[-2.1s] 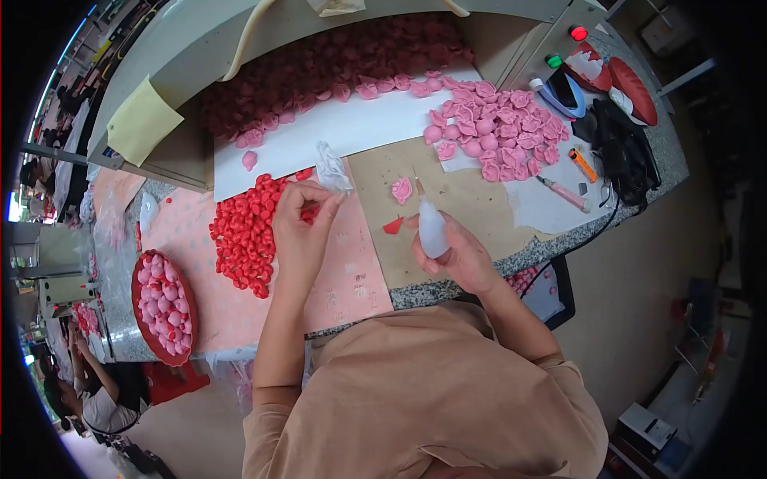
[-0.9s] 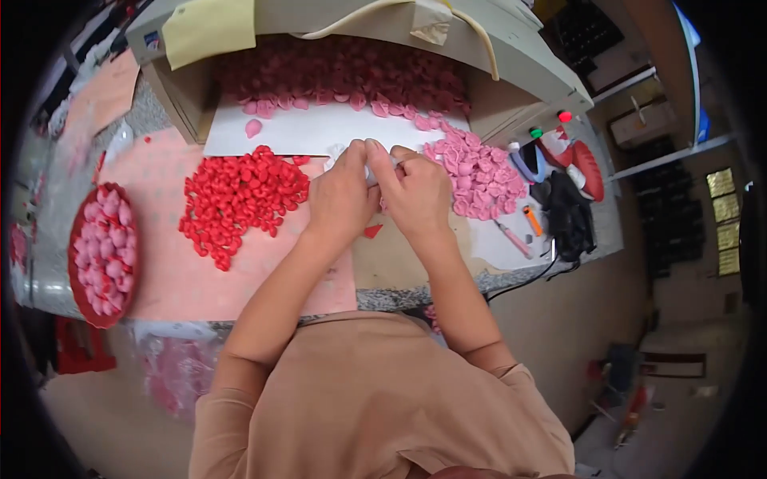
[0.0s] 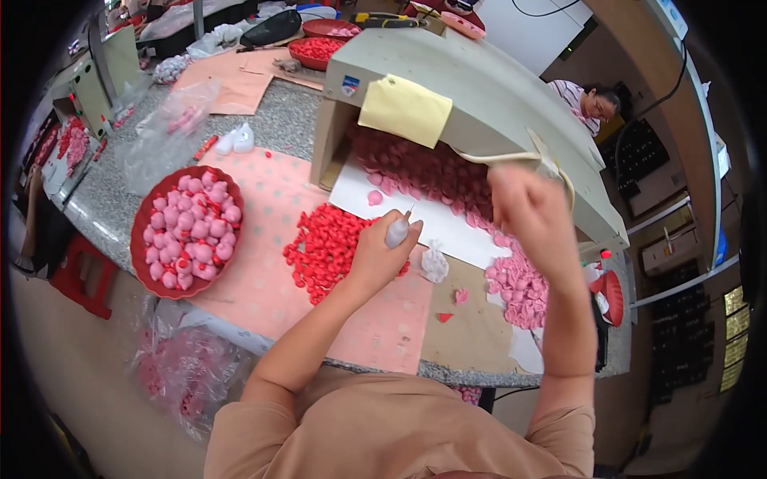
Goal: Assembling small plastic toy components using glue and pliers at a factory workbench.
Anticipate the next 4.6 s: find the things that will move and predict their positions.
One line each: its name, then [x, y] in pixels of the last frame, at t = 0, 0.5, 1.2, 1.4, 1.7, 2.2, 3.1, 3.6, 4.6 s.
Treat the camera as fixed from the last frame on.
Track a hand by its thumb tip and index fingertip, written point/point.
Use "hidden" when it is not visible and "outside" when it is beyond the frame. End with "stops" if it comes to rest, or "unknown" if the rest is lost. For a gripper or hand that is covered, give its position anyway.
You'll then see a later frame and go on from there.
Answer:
small translucent white glue bottle: [397, 232] [385, 229] [405, 233] [411, 234] [407, 234] [404, 238] [438, 258] [418, 237] [412, 255]
glue nozzle cap with needle tip: [407, 216] [394, 211] [416, 219] [422, 218] [416, 217] [417, 224] [451, 247] [429, 222] hidden
yellow and black pliers: [389, 20] [389, 20] [361, 19] [430, 42] [437, 30] [572, 222] [452, 320] [450, 299] [428, 301]
left hand: [423, 228]/[407, 238] [398, 236]/[385, 230] [415, 237]/[406, 224] [422, 241]/[411, 230] [423, 236]/[413, 233] [423, 238]/[406, 242] [449, 257]/[438, 254] [435, 234]/[420, 236] [418, 252]/[418, 248]
right hand: [495, 176]/[499, 213] [351, 8]/[356, 12] [363, 22]/[387, 23] [408, 24]/[425, 30] [420, 16]/[432, 28] [593, 255]/[543, 208] [462, 357]/[437, 320] [452, 340]/[435, 297] [437, 343]/[403, 293]

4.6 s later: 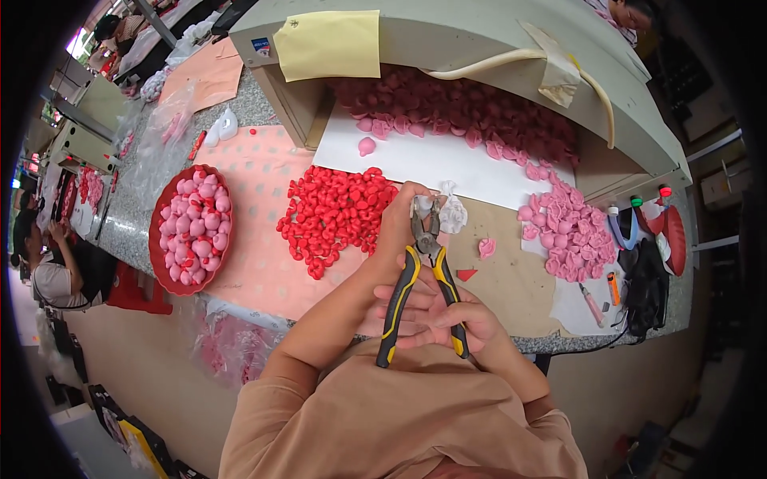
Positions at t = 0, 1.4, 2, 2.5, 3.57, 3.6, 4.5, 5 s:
small translucent white glue bottle: [422, 208] [360, 195] [415, 234] [463, 231] [469, 256] [469, 256] [475, 277] [476, 262]
glue nozzle cap with needle tip: hidden [348, 171] [421, 214] hidden hidden hidden [505, 264] [505, 258]
yellow and black pliers: [425, 271] [501, 311] [531, 301] [533, 284] stops
left hand: [428, 204]/[427, 198] [391, 208]/[374, 215] [446, 244]/[426, 246] [466, 243]/[458, 220] [483, 267]/[472, 244] [485, 268]/[473, 244] [487, 306]/[498, 281] [484, 278]/[483, 246]
right hand: [437, 322]/[402, 260] [520, 341]/[474, 325] [527, 300]/[520, 302] [460, 245]/[482, 250] [472, 253]/[505, 259] [471, 255]/[504, 259] [501, 300]/[489, 265] [492, 272]/[490, 250]

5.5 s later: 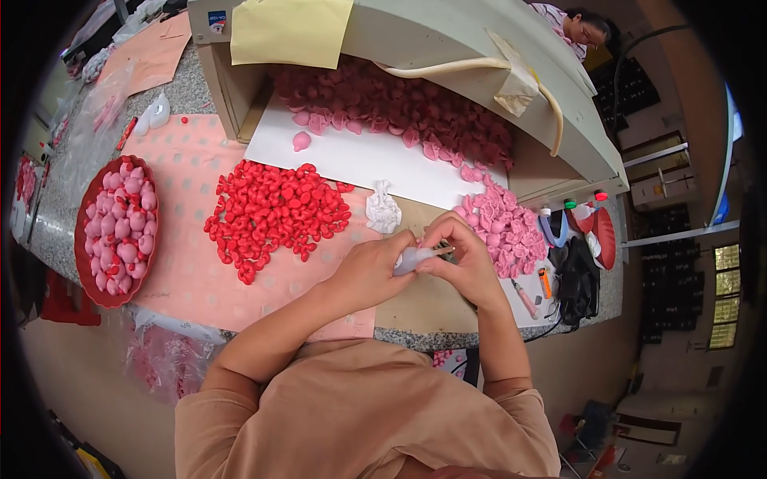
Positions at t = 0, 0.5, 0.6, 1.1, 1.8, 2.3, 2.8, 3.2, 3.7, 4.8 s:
small translucent white glue bottle: [407, 260] [407, 262] [404, 260] [392, 246] [379, 233] [334, 219] [350, 224] [362, 235] [374, 249] [376, 286]
glue nozzle cap with needle tip: [436, 251] [466, 234] [453, 225] [438, 222] [436, 223] [436, 223] hidden hidden hidden hidden
crumpled white tissue: [382, 210] [382, 210] [382, 210] [382, 210] [382, 210] [382, 210] [393, 197] [367, 223] [395, 260] [391, 271]
left hand: [414, 272]/[408, 249] [422, 271]/[411, 255] [420, 268]/[407, 255] [412, 253]/[401, 247] [404, 236]/[387, 233] [360, 214]/[350, 216] [372, 221]/[358, 221] [375, 237]/[363, 221] [384, 253]/[373, 236] [386, 305]/[385, 295]
right hand: [419, 269]/[419, 240] [455, 255]/[455, 234] [450, 236]/[450, 219] [429, 230]/[432, 213] [420, 259]/[427, 246] [384, 238]/[387, 220] [390, 212]/[397, 193] [381, 229]/[374, 215] [395, 250]/[385, 238] [399, 273]/[389, 268]

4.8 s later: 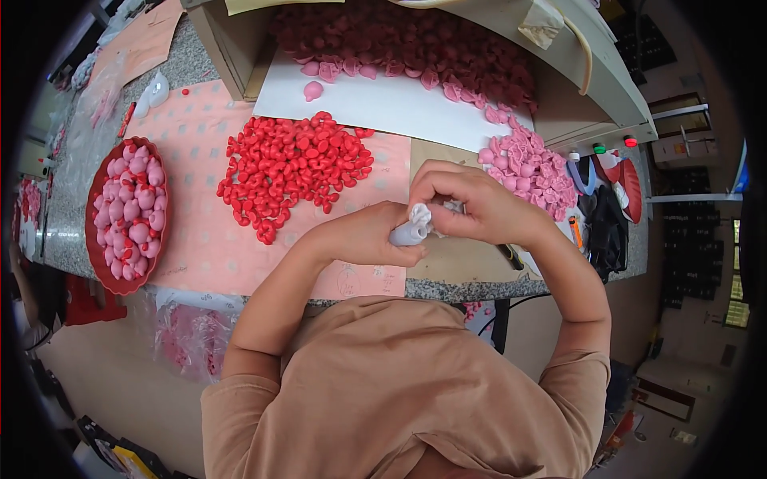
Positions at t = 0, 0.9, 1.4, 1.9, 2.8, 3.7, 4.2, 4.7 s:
small translucent white glue bottle: [405, 235] [407, 191] [408, 192] [407, 184] [403, 186] [381, 203] [396, 198] [390, 187]
crumpled white tissue: [421, 217] [453, 187] [430, 190] [419, 173] [415, 179] [403, 201] [438, 193] [390, 177]
left hand: [416, 256]/[415, 245] [431, 211]/[411, 190] [419, 204]/[407, 184] [418, 195]/[398, 172] [412, 190]/[392, 171] [411, 210]/[405, 168] [422, 213]/[401, 200] [415, 199]/[395, 173]
right hand: [430, 218]/[418, 213] [460, 185]/[458, 166] [430, 198]/[426, 176] [410, 174]/[430, 163] [399, 176]/[413, 157] [400, 201]/[393, 174] [447, 160]/[438, 160] [407, 198]/[392, 173]

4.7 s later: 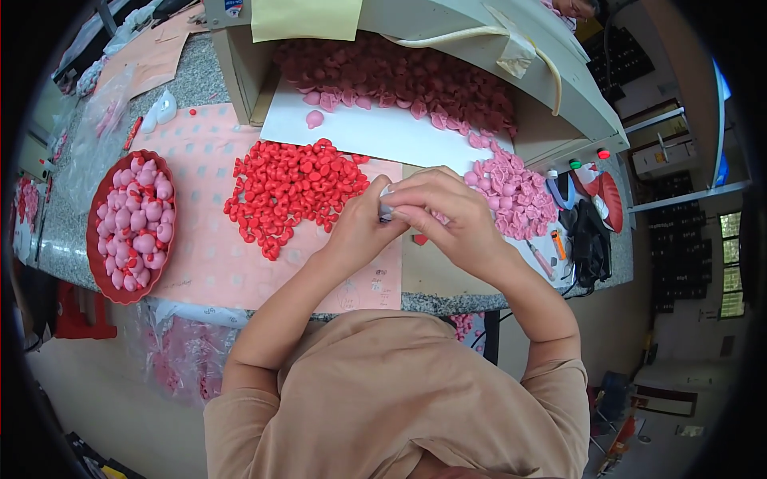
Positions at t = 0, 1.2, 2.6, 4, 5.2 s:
small translucent white glue bottle: [386, 208] [389, 233] [374, 199] [365, 190] [376, 201]
crumpled white tissue: [391, 195] [398, 224] [409, 240] [399, 250] [399, 250]
left hand: [409, 219]/[390, 196] [409, 246]/[399, 223] [401, 210]/[381, 199] [386, 202]/[377, 199] [392, 207]/[389, 198]
right hand: [404, 214]/[392, 192] [421, 244]/[413, 227] [410, 247]/[402, 232] [471, 257]/[487, 231] [552, 262]/[554, 257]

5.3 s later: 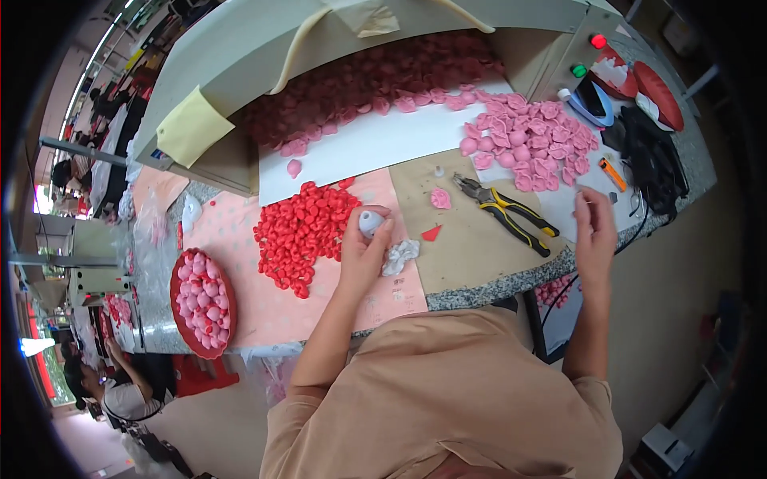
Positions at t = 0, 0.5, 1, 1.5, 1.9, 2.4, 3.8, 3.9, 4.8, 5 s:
small translucent white glue bottle: [370, 223] [382, 232] [388, 235] [388, 236] [388, 237] [385, 235] [437, 257] [436, 257] [427, 259] [427, 259]
pink craft knife: [576, 213] [398, 233] [413, 227] [409, 236] [409, 238] [410, 233] [466, 260] [465, 261] [457, 278] [456, 278]
left hand: [389, 224]/[383, 215] [392, 237]/[386, 220] [404, 235]/[393, 224] [398, 241]/[391, 225] [398, 243]/[391, 225] [398, 238]/[390, 224] [445, 272]/[442, 250] [445, 272]/[441, 250] [435, 269]/[425, 253] [434, 268]/[424, 254]
right hand: [581, 201]/[579, 191] [410, 243]/[394, 219] [418, 234]/[403, 213] [413, 245]/[400, 227] [414, 247]/[399, 227] [415, 240]/[401, 222] [469, 267]/[459, 247] [467, 266]/[457, 247] [461, 288]/[455, 268] [460, 286]/[454, 267]

